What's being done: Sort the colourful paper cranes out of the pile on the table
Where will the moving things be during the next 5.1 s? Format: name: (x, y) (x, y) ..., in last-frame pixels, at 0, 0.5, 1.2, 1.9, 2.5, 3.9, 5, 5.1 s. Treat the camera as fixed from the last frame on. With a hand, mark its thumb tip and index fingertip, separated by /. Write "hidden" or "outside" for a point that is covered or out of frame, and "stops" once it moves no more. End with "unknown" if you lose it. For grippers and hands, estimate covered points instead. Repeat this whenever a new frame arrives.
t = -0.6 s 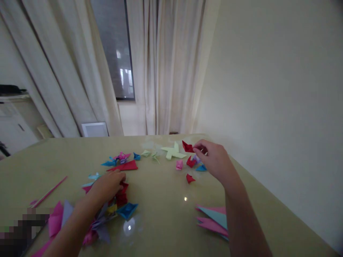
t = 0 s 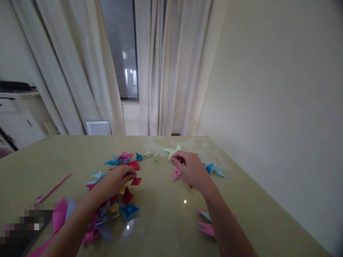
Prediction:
red origami piece: (188, 164) (186, 175) (186, 175) (186, 175) (186, 175) hidden hidden hidden
red origami piece: (136, 181) (153, 207) (184, 154) (189, 166) (189, 166) (189, 166) hidden hidden
red origami piece: (126, 196) (126, 196) (126, 196) (126, 196) (138, 195) (146, 183) (166, 172) (182, 167)
yellow origami piece: (123, 190) (126, 190) (131, 190) (151, 184) (193, 172) (185, 185) stops
left hand: (135, 174)/(135, 179) (147, 191)/(151, 189) (126, 187)/(129, 188) (154, 175)/(151, 178) (133, 201)/(136, 198) (148, 185)/(148, 184) (149, 193)/(151, 176) (130, 211)/(140, 195)
right hand: (172, 159)/(170, 162) (151, 203)/(155, 189) (189, 154)/(186, 156) (152, 177)/(152, 178) (201, 168)/(194, 168) (189, 174)/(186, 174) (175, 169)/(172, 172) (190, 165)/(186, 167)

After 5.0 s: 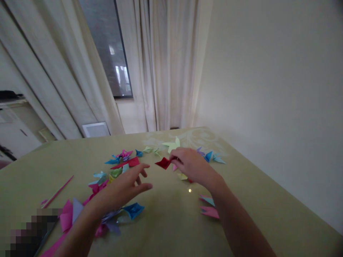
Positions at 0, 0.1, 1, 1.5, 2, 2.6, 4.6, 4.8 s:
red origami piece: (163, 163) (179, 157) hidden hidden hidden hidden hidden hidden
blue origami piece: (134, 210) (134, 210) (161, 183) (162, 180) (165, 179) (192, 160) (198, 172) (198, 172)
small pale blue origami piece: (125, 168) (125, 168) (125, 168) (125, 168) (125, 168) (126, 167) (200, 166) (200, 166)
long pale blue folded paper: hidden hidden (118, 186) (118, 186) (118, 186) hidden (136, 186) (139, 182)
left hand: (150, 186)/(152, 170) (134, 205)/(143, 189) (160, 178)/(159, 180) (158, 176)/(160, 177) (158, 178)/(161, 182) (128, 174)/(130, 166) (129, 185)/(135, 184) (144, 174)/(145, 176)
right hand: (174, 161)/(171, 164) (189, 156)/(185, 158) (162, 178)/(165, 179) (167, 178)/(164, 175) (166, 181)/(166, 180) (199, 159)/(196, 160) (204, 153)/(203, 154) (189, 157)/(187, 157)

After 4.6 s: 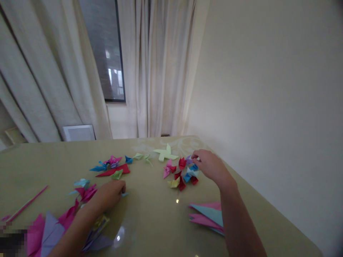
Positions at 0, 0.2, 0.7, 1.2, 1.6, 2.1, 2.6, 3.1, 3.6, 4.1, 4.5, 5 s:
long pale blue folded paper: (124, 194) (128, 190) (205, 192) (214, 214) stops
yellow origami piece: (101, 190) (101, 190) (101, 190) (101, 190) (111, 199) (138, 181) (181, 167) (184, 169) (184, 169) (184, 169) (184, 169) hidden
green origami piece: (117, 174) (117, 174) (117, 174) (117, 174) (117, 174) (123, 175) (130, 175) (138, 175) (176, 162) (181, 171) (186, 178) (186, 178)
magenta origami piece: hidden hidden hidden hidden hidden hidden hidden hidden hidden (115, 191) (130, 184) (153, 171)
magenta paper crane: hidden hidden hidden hidden hidden hidden hidden hidden (93, 205) (103, 198) (121, 188) (133, 181)
left hand: (116, 194)/(122, 193) (134, 181)/(135, 183) (124, 175)/(126, 167) (100, 189)/(102, 188) (111, 190)/(115, 188) (132, 176)/(133, 178) unknown
right hand: (194, 160)/(192, 161) (181, 163)/(179, 163) (204, 189)/(202, 194) (210, 200)/(207, 197) (141, 197)/(142, 191) (140, 176)/(137, 177) (182, 160)/(179, 162) (140, 176)/(135, 175) (179, 159)/(177, 161) (156, 171)/(154, 171) (132, 192)/(132, 180) (160, 168)/(157, 170)

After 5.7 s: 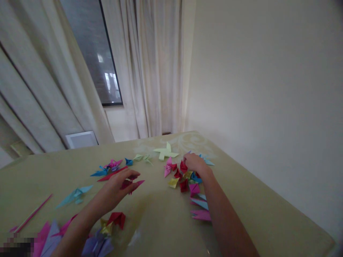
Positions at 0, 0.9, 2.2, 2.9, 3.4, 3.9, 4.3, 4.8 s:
magenta paper crane: (132, 186) (139, 189) (155, 183) (164, 166) stops
red origami piece: (117, 219) (117, 219) (117, 219) (117, 219) (117, 219) (119, 215) (137, 189) (165, 169)
yellow origami piece: (107, 228) (107, 228) (107, 228) (107, 228) (107, 228) (107, 228) (107, 228) (142, 193)
left hand: (139, 182)/(139, 179) (141, 184)/(145, 180) (157, 178)/(157, 179) (165, 163)/(165, 164) (108, 196)/(107, 189) (105, 237)/(101, 209) (127, 208)/(128, 188) (137, 198)/(141, 192)

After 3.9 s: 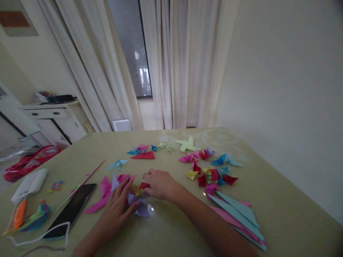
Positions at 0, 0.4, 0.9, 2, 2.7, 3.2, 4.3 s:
red origami piece: (144, 187) (159, 172) (184, 159) hidden hidden hidden hidden
yellow origami piece: (137, 191) (137, 191) (162, 174) (186, 157) hidden hidden hidden
purple paper crane: (139, 207) (139, 207) (139, 207) (139, 207) (162, 157) (169, 156) (170, 156)
left hand: (134, 199)/(132, 178) (150, 184)/(151, 169) (158, 178)/(162, 175) (154, 180)/(157, 173) (161, 156)/(165, 156) (154, 158)/(156, 158) (152, 157)/(154, 156)
right hand: (142, 191)/(143, 181) (162, 171)/(159, 168) (185, 157)/(183, 155) (196, 154)/(194, 154) (163, 160)/(165, 154) (173, 155)/(171, 154) (184, 157)/(183, 161)

